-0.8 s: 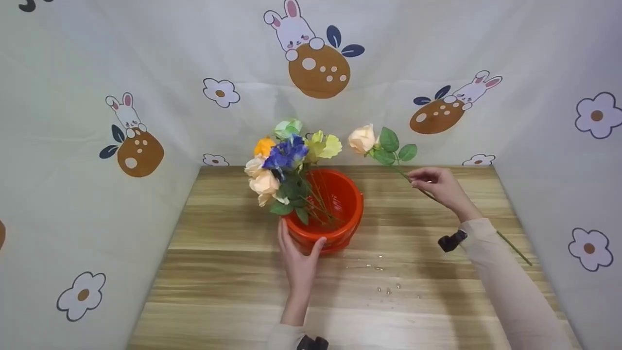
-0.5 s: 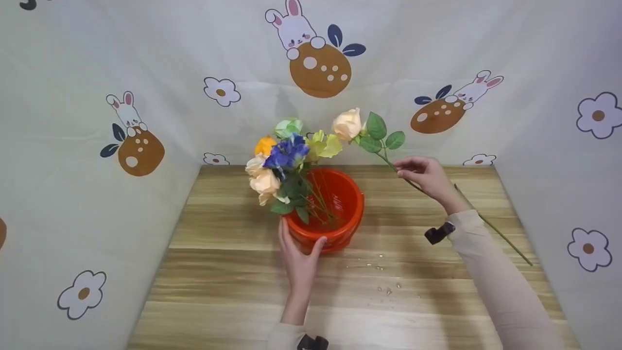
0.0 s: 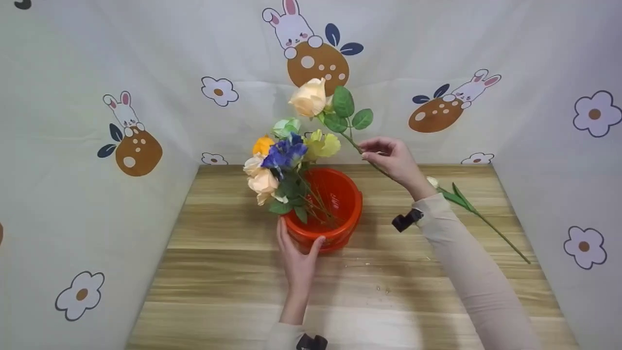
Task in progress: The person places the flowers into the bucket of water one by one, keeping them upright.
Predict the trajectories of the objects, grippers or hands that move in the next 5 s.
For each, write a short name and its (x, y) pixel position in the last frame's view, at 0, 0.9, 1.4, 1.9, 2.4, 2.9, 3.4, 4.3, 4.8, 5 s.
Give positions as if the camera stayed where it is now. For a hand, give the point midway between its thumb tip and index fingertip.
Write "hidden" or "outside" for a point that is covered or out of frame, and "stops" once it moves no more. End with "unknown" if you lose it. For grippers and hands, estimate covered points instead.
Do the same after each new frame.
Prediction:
peach rose with leafy stem: (342, 129) (297, 146) (296, 166) (292, 182) stops
right hand: (357, 153) (308, 172) (307, 189) (303, 202) (308, 202) (341, 190) (402, 192) (472, 215) (471, 226) (469, 226)

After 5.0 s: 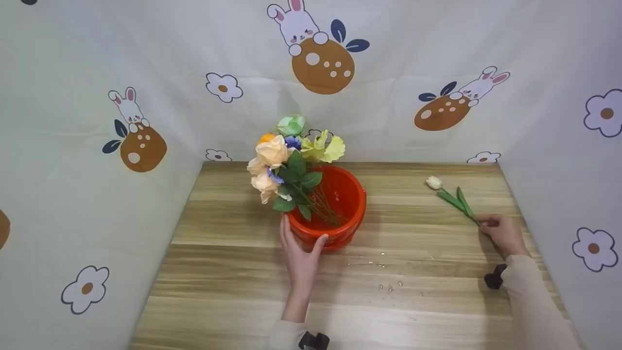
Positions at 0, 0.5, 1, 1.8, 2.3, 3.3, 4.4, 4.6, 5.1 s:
white tulip with green stem: (473, 219) (464, 217) (455, 205) (405, 172) (338, 156) (304, 161) (318, 178) (319, 178) (324, 182)
right hand: (474, 226) (468, 225) (458, 214) (408, 181) (343, 164) (305, 169) (321, 185) (322, 186) (327, 188)

